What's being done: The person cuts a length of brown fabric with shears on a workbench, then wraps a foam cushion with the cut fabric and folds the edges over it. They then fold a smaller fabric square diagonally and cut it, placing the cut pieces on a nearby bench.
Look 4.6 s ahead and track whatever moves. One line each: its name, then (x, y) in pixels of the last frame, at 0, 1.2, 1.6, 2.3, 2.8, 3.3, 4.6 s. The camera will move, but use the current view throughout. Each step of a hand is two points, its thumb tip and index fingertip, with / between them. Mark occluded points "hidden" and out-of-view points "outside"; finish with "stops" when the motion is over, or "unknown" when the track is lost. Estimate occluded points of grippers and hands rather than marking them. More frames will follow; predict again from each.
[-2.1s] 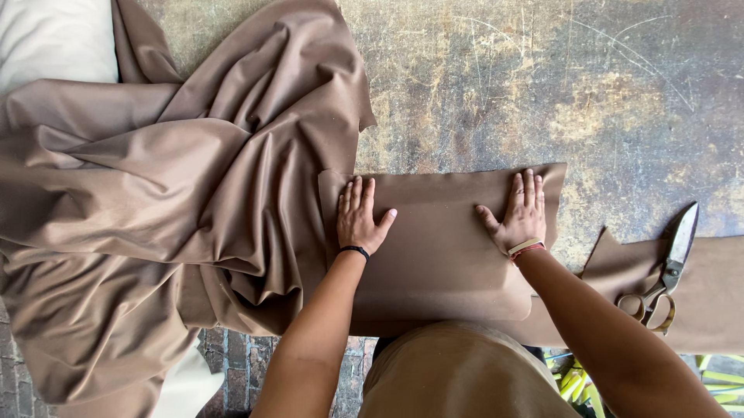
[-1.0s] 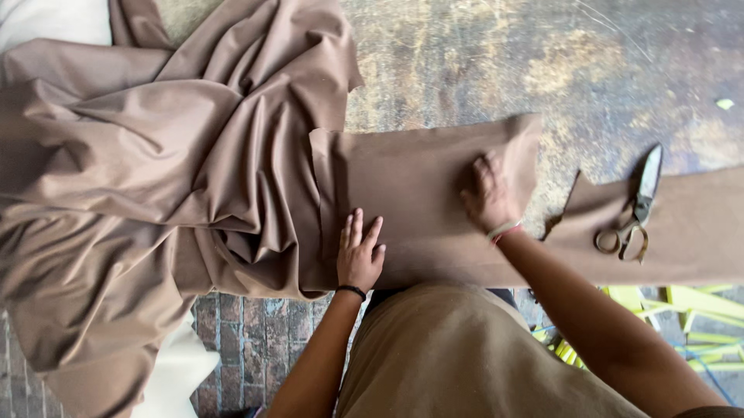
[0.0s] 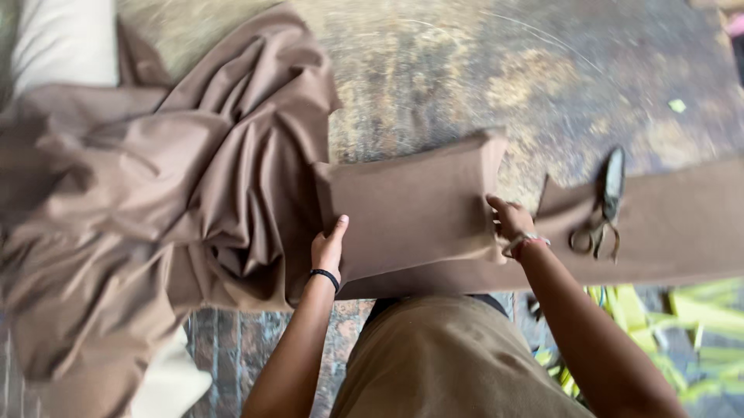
brown fabric-wrapped cushion: (409, 211) (287, 374) (265, 414) outside outside outside outside
left hand: (344, 217)/(343, 225) outside outside outside outside outside outside/(214, 413)
right hand: (490, 197)/(490, 209) (220, 407)/(239, 375) outside outside outside outside (299, 285)/(300, 285)

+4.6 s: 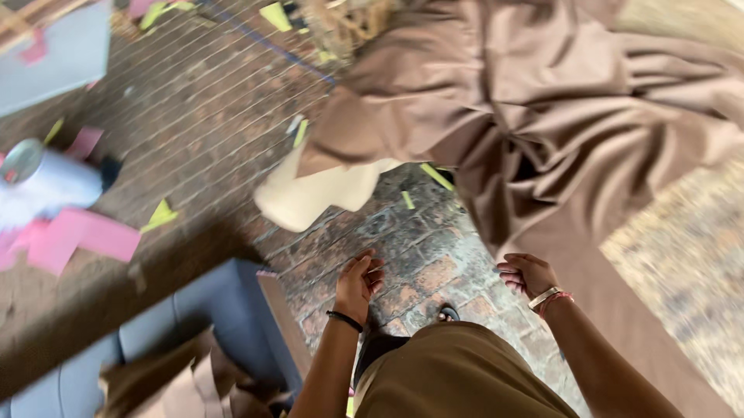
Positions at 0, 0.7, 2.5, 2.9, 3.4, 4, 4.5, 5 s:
large brown fabric sheet with cream backing: (535, 116) (535, 116) (565, 131) (543, 127) (557, 140) (556, 146) (542, 128) (520, 125)
left hand: (366, 258)/(372, 253) (540, 254)/(545, 257) (680, 61)/(665, 25) (677, 407)/(718, 387) (735, 387)/(732, 384) outside (715, 130)/(707, 121) (629, 243)/(627, 206)
right hand: (509, 255)/(503, 255) (622, 398)/(614, 394) outside outside outside outside (649, 402)/(652, 395) (575, 334)/(592, 336)

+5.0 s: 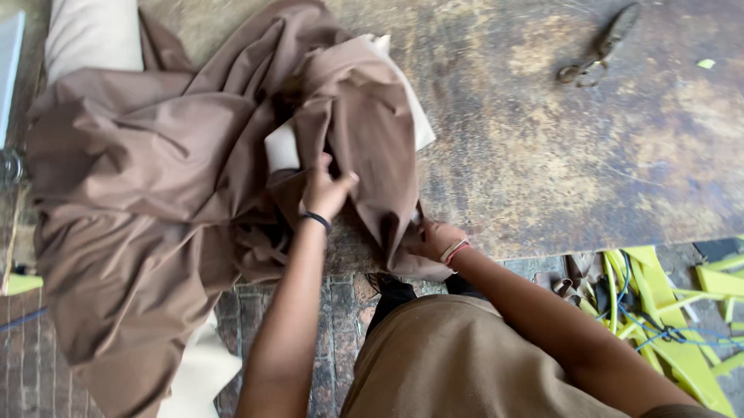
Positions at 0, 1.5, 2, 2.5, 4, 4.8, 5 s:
large brown fabric sheet with cream backing: (232, 163) (222, 163) (178, 157) (175, 160) (176, 150) (203, 139) (212, 142)
left hand: (353, 175)/(326, 153) (228, 194)/(168, 200) (83, 180)/(30, 190) (62, 158)/(68, 157) (138, 215)/(145, 208) (216, 148)/(203, 140) (222, 153)/(206, 145)
right hand: (409, 250)/(421, 233) (360, 106)/(369, 94) (356, 1)/outside (219, 137)/(228, 120) (157, 169)/(163, 117) (193, 151)/(173, 103) (189, 152)/(183, 114)

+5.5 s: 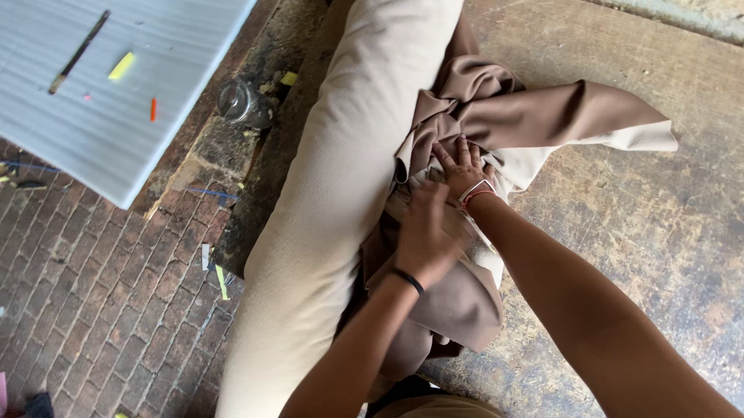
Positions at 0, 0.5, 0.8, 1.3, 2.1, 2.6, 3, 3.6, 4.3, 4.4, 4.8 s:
large brown fabric sheet with cream backing: (453, 209) (445, 213) (455, 218) (593, 143) stops
left hand: (461, 230)/(440, 194) (456, 289)/(425, 227) (454, 291)/(433, 229) (447, 329)/(447, 301) outside outside outside outside outside outside outside
right hand: (423, 181)/(432, 139) (426, 205)/(449, 157) (470, 290)/(491, 251) outside outside outside outside outside outside outside outside

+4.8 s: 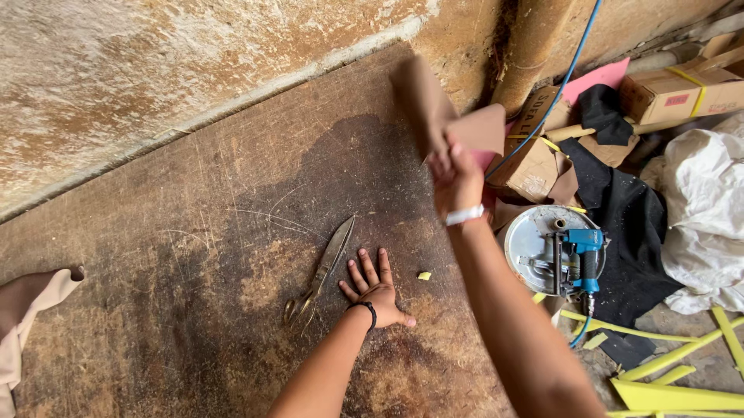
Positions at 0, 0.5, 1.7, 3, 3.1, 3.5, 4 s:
metal tailor's shears: (319, 279) (319, 279) (319, 279) (319, 279) (313, 271) (325, 272) outside
small brown fabric square: (448, 116) (439, 270) outside (220, 398) (216, 399) (221, 401) (224, 399)
left hand: (414, 324)/(379, 247) (395, 306)/(391, 286) outside outside outside outside outside
right hand: (457, 143)/(448, 129) (437, 357)/(429, 335) outside (284, 305)/(298, 292) (280, 295)/(302, 278) (298, 299)/(310, 294) outside

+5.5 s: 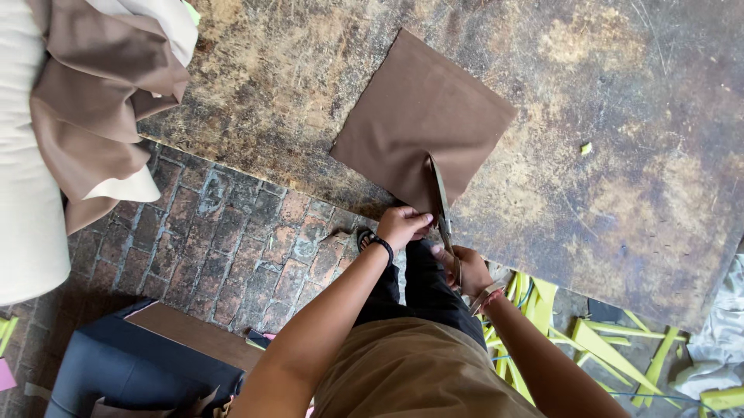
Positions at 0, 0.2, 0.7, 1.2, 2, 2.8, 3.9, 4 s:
metal tailor's shears: (444, 223) (442, 209) (434, 176) (425, 146) (416, 85) (404, 44) (505, 129) (510, 141)
small brown fabric square: (421, 122) (421, 120) (420, 116) (417, 118) (418, 121) (413, 123) (410, 108) (414, 121)
left hand: (433, 213)/(433, 216) (432, 213)/(431, 219) (432, 210)/(430, 217) (429, 211)/(428, 217) (427, 212)/(427, 218) (422, 209)/(422, 215) (366, 126)/(363, 124) (365, 112)/(369, 116)
right hand: (433, 245)/(442, 264) (429, 232)/(439, 251) (424, 193)/(429, 217) (411, 161)/(421, 185) (403, 109)/(424, 133) (392, 71)/(409, 92) (486, 154)/(490, 168) (490, 163)/(493, 177)

